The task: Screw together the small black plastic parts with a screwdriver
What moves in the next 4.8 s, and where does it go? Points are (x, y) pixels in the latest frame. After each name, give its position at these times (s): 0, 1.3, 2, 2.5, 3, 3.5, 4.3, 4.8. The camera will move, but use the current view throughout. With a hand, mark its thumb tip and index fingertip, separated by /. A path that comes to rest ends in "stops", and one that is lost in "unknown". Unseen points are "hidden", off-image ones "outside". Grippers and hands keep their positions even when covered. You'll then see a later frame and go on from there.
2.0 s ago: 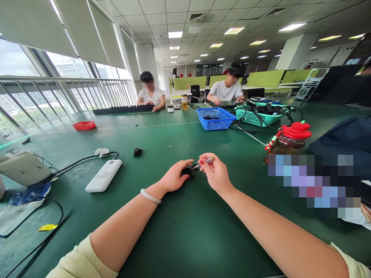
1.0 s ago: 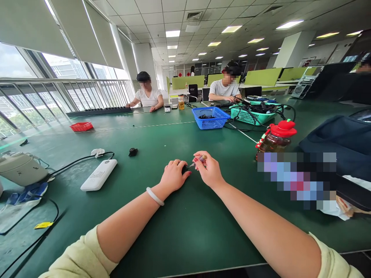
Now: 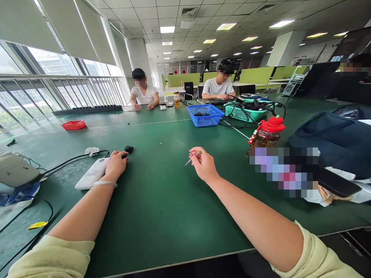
small black plastic parts: (124, 156) (121, 164) (121, 160) (122, 158) stops
left hand: (126, 157)/(127, 153) (123, 159)/(123, 158) (123, 161)/(114, 154) (121, 157)/(117, 158) (123, 157)/(121, 156) (121, 155)/(119, 151) (125, 159)/(123, 155) (126, 159)/(124, 156)

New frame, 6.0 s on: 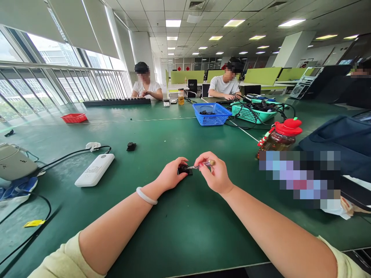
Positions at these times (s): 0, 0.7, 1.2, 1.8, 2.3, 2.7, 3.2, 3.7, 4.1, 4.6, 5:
small screwdriver: (202, 165) (182, 194) (184, 197) (188, 196) (186, 196) (201, 175) (184, 199) (203, 164) (185, 195) (196, 186) (195, 184)
right hand: (201, 164)/(198, 165) (173, 204)/(181, 200) (172, 202)/(183, 202) (177, 199)/(187, 200) (176, 199)/(183, 200) (193, 171)/(194, 176) (176, 199)/(184, 197) (196, 157)/(199, 173) (176, 199)/(186, 197) (183, 193)/(195, 190) (186, 181)/(195, 187)

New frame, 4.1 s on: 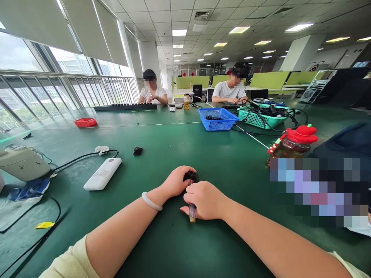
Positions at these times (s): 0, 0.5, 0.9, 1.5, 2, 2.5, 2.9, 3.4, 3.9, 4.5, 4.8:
small screwdriver: (192, 203) (204, 195) (203, 193) (209, 178) (214, 167) (207, 169) (201, 167) (213, 162) (213, 165) (213, 167) (213, 169)
small black plastic parts: (191, 177) (191, 177) (191, 177) (192, 174) (191, 175) (189, 176) (190, 177) (191, 173) (192, 176) (183, 173) (152, 165)
left hand: (188, 181)/(196, 174) (190, 180)/(196, 174) (189, 181)/(195, 174) (191, 181)/(194, 165) (191, 181)/(195, 165) (192, 183)/(196, 168) (193, 185)/(198, 172) (190, 174)/(195, 167) (186, 170)/(185, 169) (178, 177)/(188, 173) (149, 169)/(157, 164)
right hand: (183, 207)/(193, 205) (191, 202)/(203, 198) (194, 190)/(203, 195) (203, 175)/(203, 183) (210, 156)/(211, 171) (199, 160)/(202, 176) (193, 160)/(200, 171) (211, 151)/(212, 165) (208, 156)/(214, 169) (209, 159)/(214, 172) (208, 161)/(214, 174)

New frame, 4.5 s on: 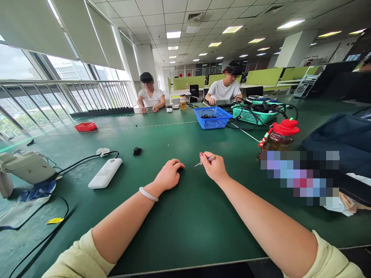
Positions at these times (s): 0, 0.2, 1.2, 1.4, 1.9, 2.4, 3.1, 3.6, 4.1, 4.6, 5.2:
small black plastic parts: (180, 168) (150, 163) (126, 165) (126, 164) (127, 163) (127, 163) (129, 164) (131, 158) (131, 157) (131, 160) (129, 161)
left hand: (175, 173)/(184, 168) (148, 167)/(155, 162) (122, 152)/(123, 151) (122, 153)/(122, 155) (124, 157)/(128, 156) (126, 159)/(128, 160) (133, 169)/(127, 169) (132, 159)/(127, 158) (132, 158)/(127, 159) (132, 160)/(127, 162) (130, 156)/(124, 156)
right hand: (201, 153)/(206, 165) (200, 155)/(206, 167) (195, 159)/(203, 169) stops

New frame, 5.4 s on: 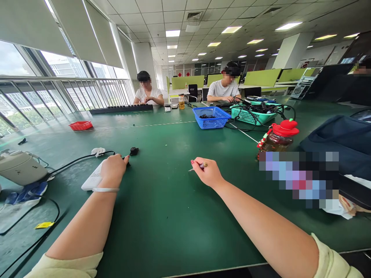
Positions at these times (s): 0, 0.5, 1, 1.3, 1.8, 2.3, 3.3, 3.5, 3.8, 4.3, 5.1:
small screwdriver: (198, 167) (198, 167) (198, 167) (198, 167) (198, 167) (198, 166) (194, 178) (197, 172) (192, 182) (190, 188) (195, 181)
small black plastic parts: (126, 161) (127, 162) (127, 160) (129, 160) (128, 160) (143, 157) (183, 170) stops
left hand: (128, 157)/(121, 161) (127, 165)/(125, 163) (126, 164)/(123, 159) (130, 162)/(126, 158) (132, 162)/(124, 162) (144, 160)/(142, 157) (186, 173)/(188, 168) stops
right hand: (193, 161)/(201, 171) (193, 161)/(201, 171) (193, 161)/(201, 171) (193, 162)/(201, 171) (193, 162)/(201, 171) (192, 161)/(198, 170) (187, 172)/(194, 181) (188, 169)/(195, 179) (184, 177)/(191, 184) (179, 184)/(190, 187) (186, 177)/(194, 184)

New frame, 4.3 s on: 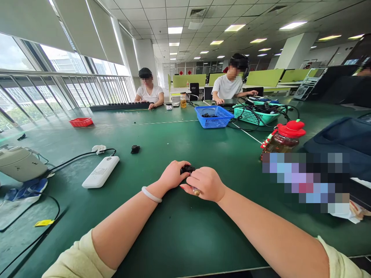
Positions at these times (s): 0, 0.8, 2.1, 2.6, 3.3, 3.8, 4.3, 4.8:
small screwdriver: (194, 188) (200, 181) (209, 159) (202, 160) (211, 159) (201, 166) (213, 159) (209, 161)
small black plastic parts: (187, 170) (187, 169) (187, 170) (189, 168) (189, 169) (179, 167) (169, 164) (133, 154)
left hand: (187, 173)/(191, 167) (188, 173)/(191, 165) (189, 176)/(191, 167) (189, 172)/(192, 165) (190, 172)/(182, 169) (196, 177)/(197, 166) (171, 165)/(172, 162) (135, 157)/(133, 154)
right hand: (183, 184)/(194, 187) (190, 177)/(197, 183) (208, 147)/(210, 161) (192, 153)/(201, 164) (206, 150)/(209, 163) (193, 159)/(199, 170) (209, 151)/(209, 163) (205, 154)/(208, 167)

